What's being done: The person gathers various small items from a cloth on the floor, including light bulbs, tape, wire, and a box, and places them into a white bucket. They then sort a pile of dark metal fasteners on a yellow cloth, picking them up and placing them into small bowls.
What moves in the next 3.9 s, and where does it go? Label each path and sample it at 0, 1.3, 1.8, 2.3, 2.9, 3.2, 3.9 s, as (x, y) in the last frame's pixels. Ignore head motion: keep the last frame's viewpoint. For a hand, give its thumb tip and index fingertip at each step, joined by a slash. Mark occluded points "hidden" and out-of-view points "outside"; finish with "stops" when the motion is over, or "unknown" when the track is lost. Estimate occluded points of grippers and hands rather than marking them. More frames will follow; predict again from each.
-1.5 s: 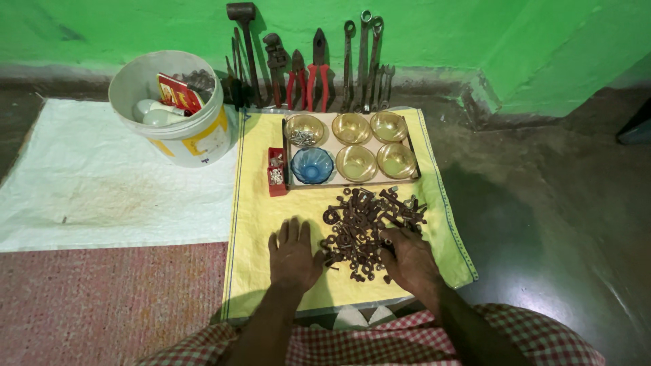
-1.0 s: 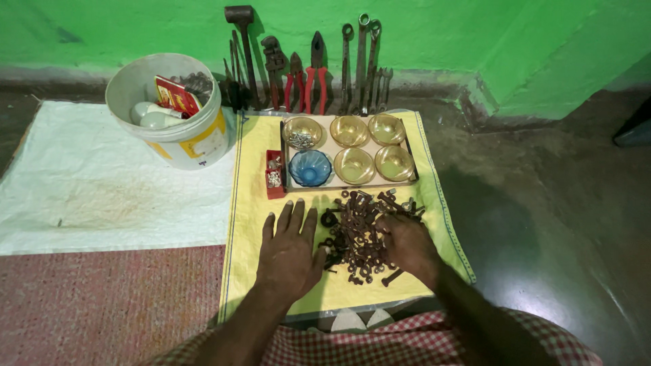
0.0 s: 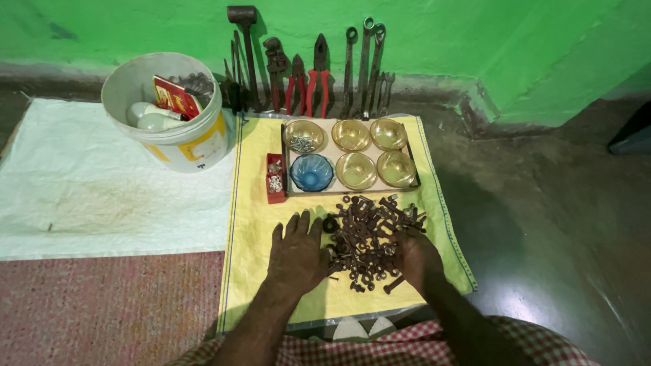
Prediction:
left hand: (327, 253)/(315, 219) (321, 262)/(308, 225) (312, 267)/(299, 231) (321, 266)/(307, 231) (320, 264)/(310, 224) (323, 259)/(312, 223) (325, 264)/(310, 229)
right hand: (397, 254)/(392, 240) (404, 237)/(402, 228) (411, 238)/(411, 230) (416, 237)/(413, 227) (401, 266)/(393, 253) (396, 286)/(379, 261) (396, 276)/(381, 254)

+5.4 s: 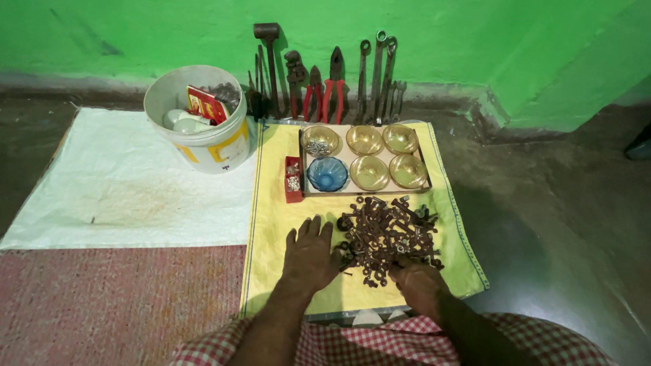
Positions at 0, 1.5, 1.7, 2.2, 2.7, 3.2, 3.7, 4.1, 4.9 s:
long dark bolt: hidden (420, 198) (416, 189) (394, 178) (412, 184) stops
left hand: (337, 255)/(326, 222) (345, 251)/(335, 220) stops
right hand: (401, 281)/(393, 272) (423, 198)/(428, 199) (414, 191)/(418, 189) (402, 181)/(406, 179) (416, 185)/(422, 184) (423, 198)/(427, 198) (409, 212)/(413, 209) (410, 214)/(414, 210) (432, 185)/(436, 180)

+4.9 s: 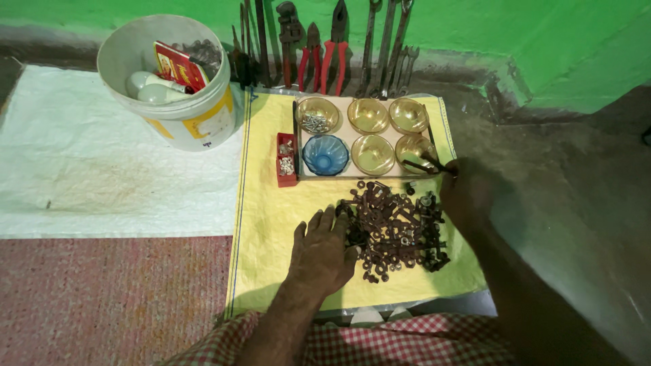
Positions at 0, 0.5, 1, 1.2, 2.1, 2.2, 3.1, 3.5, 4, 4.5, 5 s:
rusty bolt with nut: hidden hidden hidden hidden hidden hidden (417, 187) (428, 161) (418, 161) (408, 155) (408, 155)
right hand: (445, 173)/(450, 167) (438, 165)/(443, 161) (445, 165)/(448, 159) (444, 180)/(446, 174) (399, 219)/(391, 210) (399, 217)/(389, 206) (413, 191)/(415, 184) (426, 166)/(433, 159) (419, 162)/(425, 156) (402, 185)/(403, 177) (395, 207)/(388, 191)

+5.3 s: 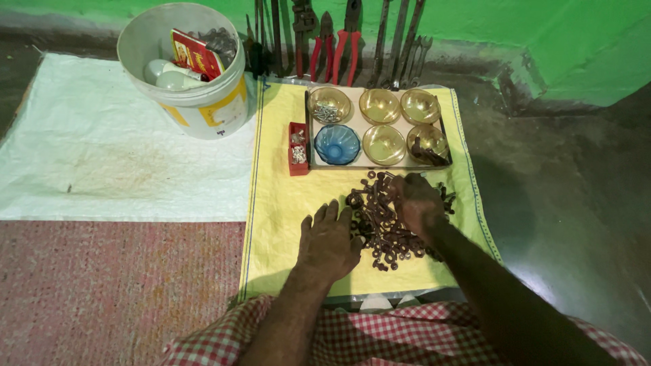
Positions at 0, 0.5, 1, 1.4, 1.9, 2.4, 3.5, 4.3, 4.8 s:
short rusty bolt: hidden (408, 202) (419, 179) (437, 152) (436, 151) (431, 155) (431, 155) hidden hidden
dark rusty bolt: hidden hidden hidden hidden hidden hidden (399, 198) (450, 152) (447, 157)
right hand: (385, 203)/(388, 189) (408, 206)/(412, 205) (420, 186)/(427, 177) (434, 159)/(443, 151) (434, 154)/(442, 145) (397, 199)/(399, 188) (394, 206)/(397, 197) (448, 156)/(450, 149) (445, 159)/(449, 152)

